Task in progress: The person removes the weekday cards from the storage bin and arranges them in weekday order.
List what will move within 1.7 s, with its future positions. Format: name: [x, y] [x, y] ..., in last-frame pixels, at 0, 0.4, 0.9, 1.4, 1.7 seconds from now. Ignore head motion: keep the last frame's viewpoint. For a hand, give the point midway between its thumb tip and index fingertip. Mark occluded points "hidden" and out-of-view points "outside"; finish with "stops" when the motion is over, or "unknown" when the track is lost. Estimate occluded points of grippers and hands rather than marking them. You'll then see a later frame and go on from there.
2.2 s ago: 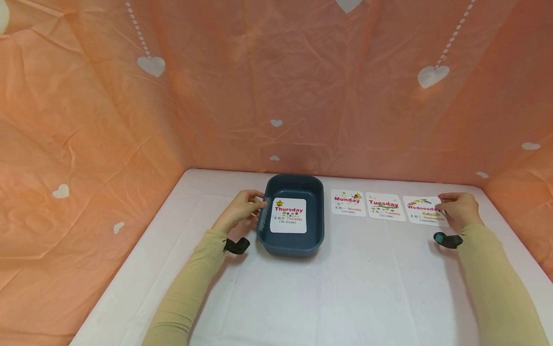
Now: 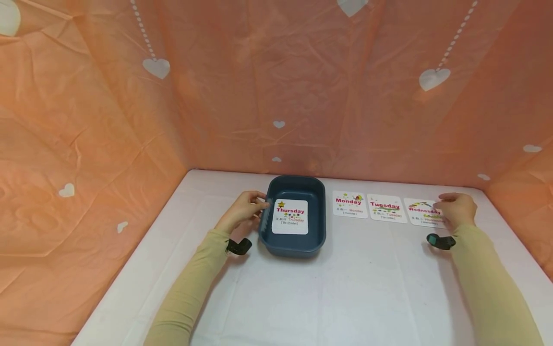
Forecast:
right hand: [433, 201] [414, 182] [381, 171] [347, 171] [331, 176]

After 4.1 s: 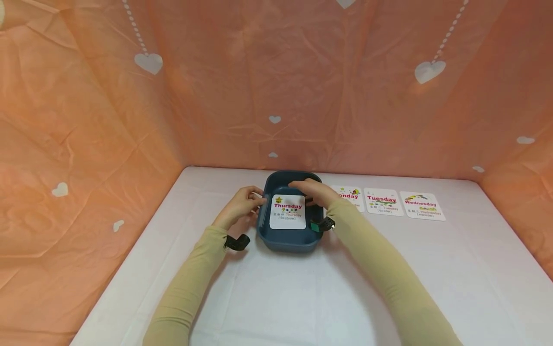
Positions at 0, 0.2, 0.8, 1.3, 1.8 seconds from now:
right hand: [291, 184] [291, 183] [290, 186] [292, 199] [291, 203]

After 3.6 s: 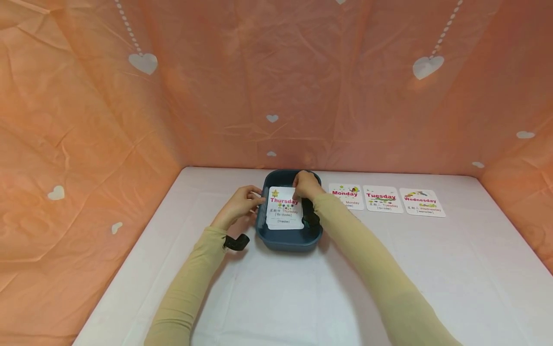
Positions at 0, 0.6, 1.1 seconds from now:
right hand: [290, 194] [293, 189] [296, 183]

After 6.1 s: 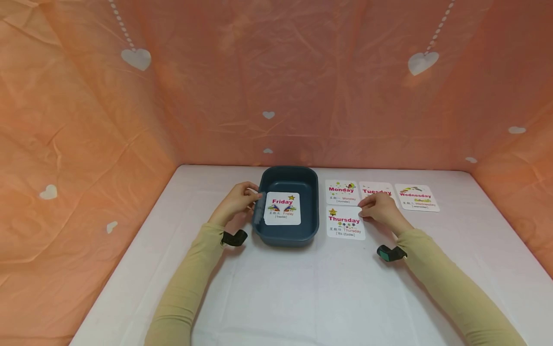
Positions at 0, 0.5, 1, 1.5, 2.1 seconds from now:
right hand: [357, 212] [357, 213] [359, 211] [348, 189] [312, 173]

